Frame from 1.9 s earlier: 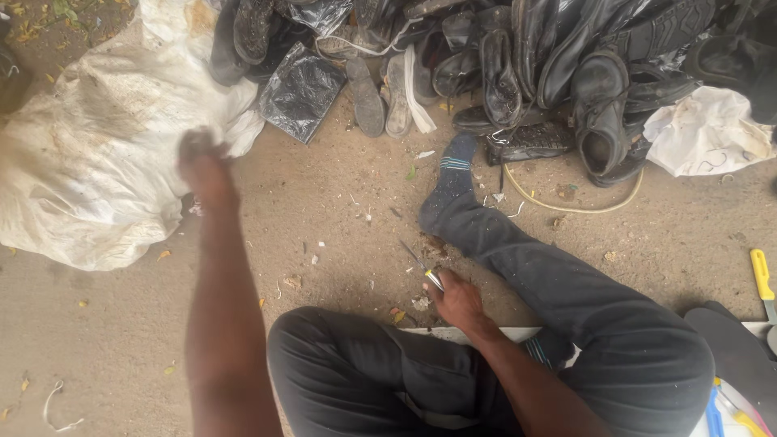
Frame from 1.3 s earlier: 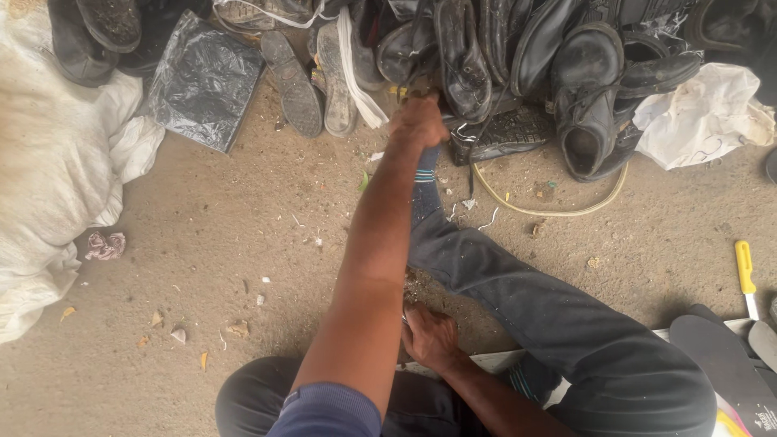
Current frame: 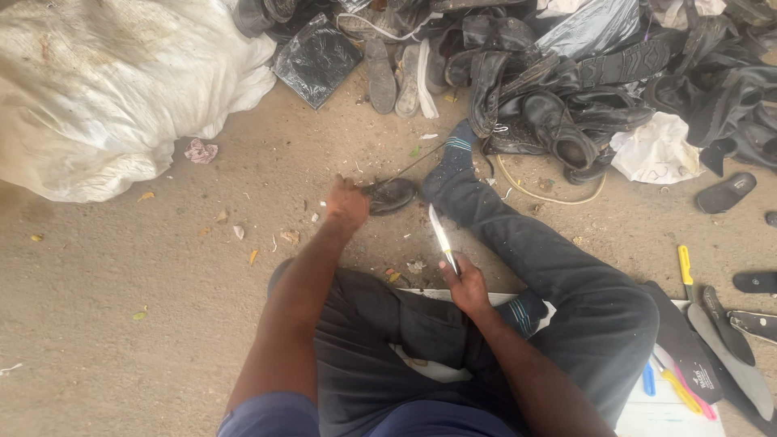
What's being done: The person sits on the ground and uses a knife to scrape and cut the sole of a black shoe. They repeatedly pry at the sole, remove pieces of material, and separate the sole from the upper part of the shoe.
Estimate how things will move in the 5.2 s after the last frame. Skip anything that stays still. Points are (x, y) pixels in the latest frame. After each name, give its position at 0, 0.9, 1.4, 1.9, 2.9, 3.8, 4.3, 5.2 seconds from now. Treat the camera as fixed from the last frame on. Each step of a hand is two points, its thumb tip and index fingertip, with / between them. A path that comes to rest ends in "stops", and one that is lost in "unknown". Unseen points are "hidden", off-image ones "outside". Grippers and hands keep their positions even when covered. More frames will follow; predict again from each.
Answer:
knife with yellow-marked handle: (446, 245) (420, 248) (413, 235) (405, 243) (410, 258) (392, 251) (395, 277) (396, 271)
black lace-up shoe: (381, 197) (383, 214) (392, 210) (394, 206) (392, 205) (393, 212) (402, 223) (412, 231)
left hand: (363, 207)/(361, 197) (379, 230)/(380, 225) (381, 233)/(386, 228) (381, 231)/(384, 228) (375, 223)/(373, 212) (378, 222)/(374, 218) (392, 236)/(390, 232) (399, 231)/(401, 233)
right hand: (440, 259)/(445, 251) (424, 265)/(427, 245) (414, 250)/(410, 228) (413, 259)/(409, 234) (418, 280)/(419, 256) (391, 261)/(393, 243) (394, 289)/(399, 273) (390, 276)/(389, 264)

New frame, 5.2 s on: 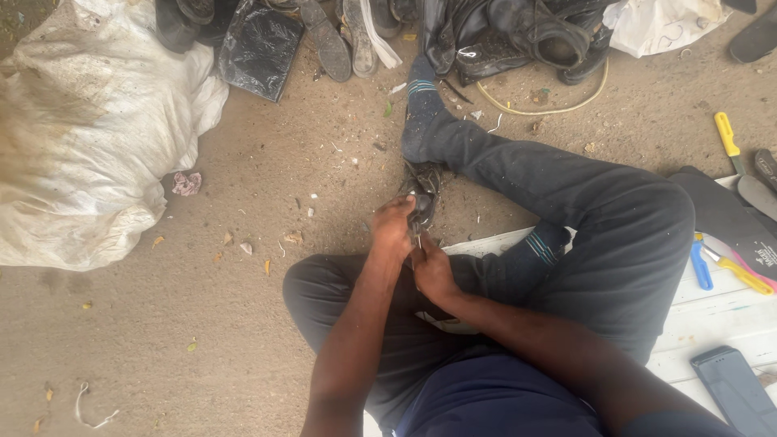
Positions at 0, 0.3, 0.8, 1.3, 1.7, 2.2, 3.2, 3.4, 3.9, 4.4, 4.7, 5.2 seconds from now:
knife with yellow-marked handle: (419, 242) (415, 248) (459, 258) (448, 218) (434, 224) (439, 189) (421, 210) (420, 239) (429, 230) (439, 209) (438, 238) (424, 235)
black lace-up shoe: (421, 198) (419, 198) (413, 211) (388, 196) (383, 196) (393, 194) (388, 191) (381, 188) (400, 187) (408, 188) (404, 189) (398, 189)
left hand: (410, 199)/(413, 199) (413, 196)/(415, 193) (424, 239)/(433, 228) (429, 183)/(425, 186) (415, 174)/(415, 180) (421, 157)/(415, 167) (403, 174)/(400, 167) (388, 167)/(383, 162) (412, 193)/(385, 172) (413, 178)/(393, 173) (396, 172)/(392, 184) (376, 170)/(385, 188)
right hand: (414, 248)/(410, 236) (413, 270)/(412, 249) (451, 266)/(454, 237) (449, 222)/(448, 204) (432, 230)/(428, 210) (440, 202)/(437, 178) (426, 228)/(430, 210) (423, 252)/(421, 232) (429, 238)/(427, 221) (442, 220)/(439, 203) (438, 248)/(440, 232) (417, 247)/(415, 242)

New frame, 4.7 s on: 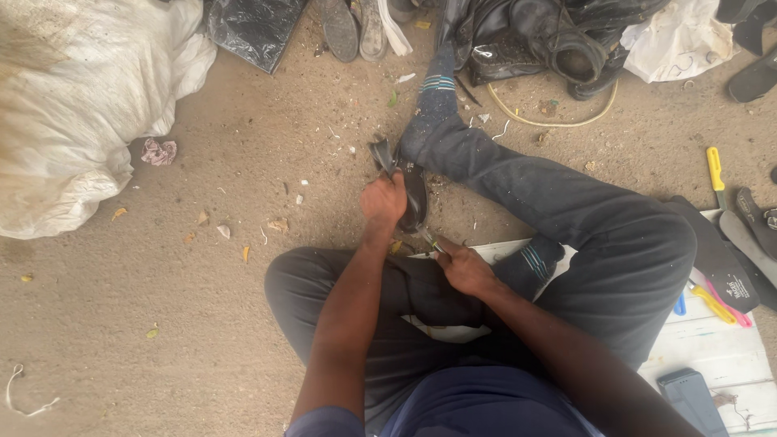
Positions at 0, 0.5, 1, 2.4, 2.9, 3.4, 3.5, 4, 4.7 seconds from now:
knife with yellow-marked handle: (435, 244) (421, 240) (414, 224) (415, 233) (448, 224) (447, 222) (443, 213) (468, 183) (488, 187)
black lace-up shoe: (403, 189) (398, 189) (388, 189) (363, 206) (342, 199) (378, 207) (377, 207) (303, 231) hidden
left hand: (398, 171)/(391, 183) (378, 167)/(384, 187) (372, 165)/(379, 170) (364, 174)/(355, 173) (352, 180)/(326, 158) (424, 230)/(406, 183) (421, 221)/(399, 179) (296, 207)/(286, 201) (505, 134)/(489, 121)
right hand: (435, 255)/(436, 238) (413, 252)/(410, 246) (403, 243)/(406, 235) (420, 240)/(414, 221) (455, 236)/(453, 231) (456, 235)/(451, 220) (456, 230)/(450, 215) (470, 198)/(463, 193) (477, 187)/(473, 177)

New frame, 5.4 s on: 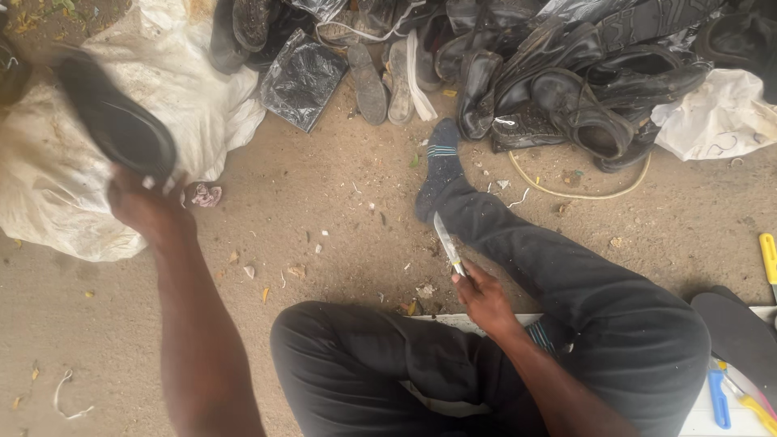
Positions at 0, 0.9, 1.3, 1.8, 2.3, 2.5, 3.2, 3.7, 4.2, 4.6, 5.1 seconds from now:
knife with yellow-marked handle: (453, 255) (421, 274) (418, 279) (436, 250) (462, 258) (473, 256) (466, 268) (471, 264) (462, 269) (466, 268) (452, 274)
dusty shoe with beige sole: (399, 84) (392, 153) (392, 183) stops
small black shoe with strap and grey sole: (367, 84) (367, 84) (358, 71) (381, 226) (412, 258) (402, 258) (407, 243) (402, 245) (397, 251) (391, 256) (385, 259)
left hand: (152, 170)/(152, 167) (383, 182)/(372, 178) (389, 100)/(355, 67) (365, 242)/(380, 241) (394, 254)/(394, 242) (398, 284)/(393, 266) (394, 255)/(398, 248) (407, 260)/(394, 247) (395, 252)/(391, 252) (390, 257)/(386, 253) (385, 260)/(379, 262)
right hand: (454, 279)/(455, 259) (424, 288)/(425, 277) (420, 296)/(422, 281) (436, 273)/(438, 256) (459, 273)/(468, 248) (468, 279)/(476, 251) (470, 289)/(477, 269) (482, 281)/(485, 266) (478, 280)/(473, 265) (482, 275)/(476, 265) (470, 280)/(465, 272)

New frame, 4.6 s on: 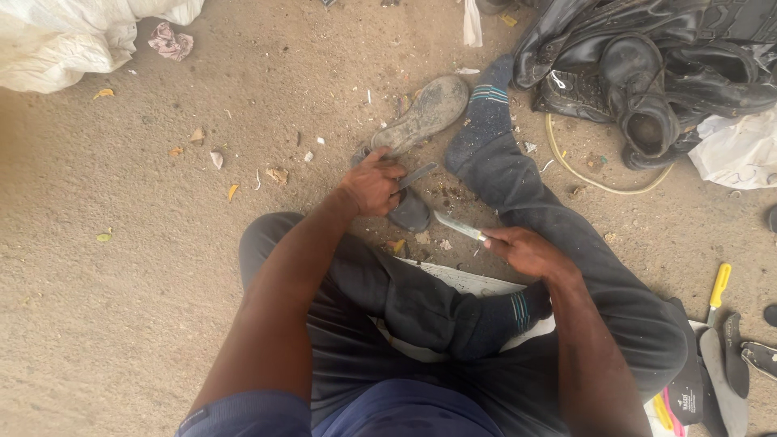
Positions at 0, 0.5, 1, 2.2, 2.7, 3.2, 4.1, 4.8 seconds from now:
knife with yellow-marked handle: (469, 231) (454, 233) (439, 236) (418, 243) (425, 245) (427, 243) (422, 239) (434, 227)
left hand: (397, 198)/(393, 192) (391, 200)/(383, 199) (392, 195)/(384, 196) (394, 192)/(385, 191) (399, 190)/(392, 192) (401, 186)/(397, 189) (402, 183)/(393, 190) (437, 187)/(413, 149)
right hand: (485, 242)/(478, 230) (472, 244)/(465, 234) (446, 246)/(442, 233) (424, 258)/(424, 240) (424, 260)/(430, 241) (428, 255)/(432, 237) (421, 252)/(420, 250) (432, 242)/(439, 223)

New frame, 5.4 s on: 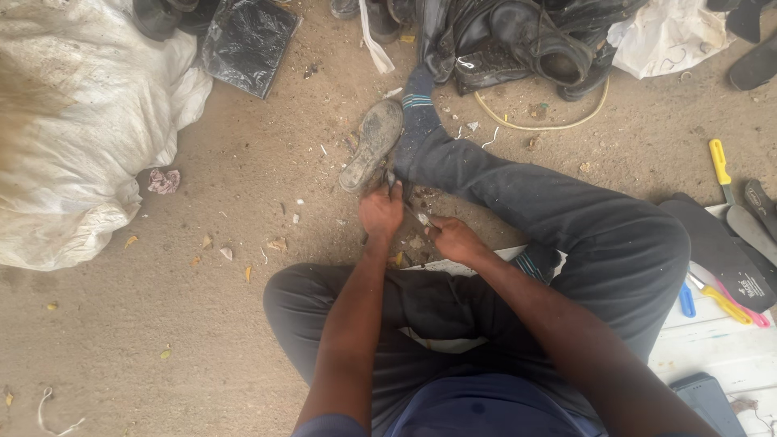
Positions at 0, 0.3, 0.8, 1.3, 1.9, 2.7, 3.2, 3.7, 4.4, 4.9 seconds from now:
knife with yellow-marked handle: (422, 218) (417, 233) (424, 252) (407, 247) (407, 265) (431, 253) (424, 239) (437, 248) (436, 263) (436, 225)
small black shoe with strap and grey sole: (388, 204) (389, 200) (385, 206) (387, 202) (388, 196) (398, 196) (400, 200) (411, 209) (416, 212) (398, 200)
left hand: (397, 183)/(394, 191) (392, 179)/(390, 183) (389, 175)/(388, 185) (388, 174)/(387, 185) (395, 187)/(382, 183) (410, 211)/(402, 216) (412, 207)/(407, 217) (414, 203)/(414, 201) (393, 199)/(403, 189) (387, 200)/(357, 178)
right hand: (427, 234)/(427, 224) (422, 249)/(422, 240) (427, 267)/(430, 253) (409, 254)/(405, 252) (412, 280)/(411, 261) (433, 270)/(437, 264) (425, 245)/(425, 234) (439, 263)/(444, 247) (431, 278)/(439, 262) (440, 238)/(443, 216)

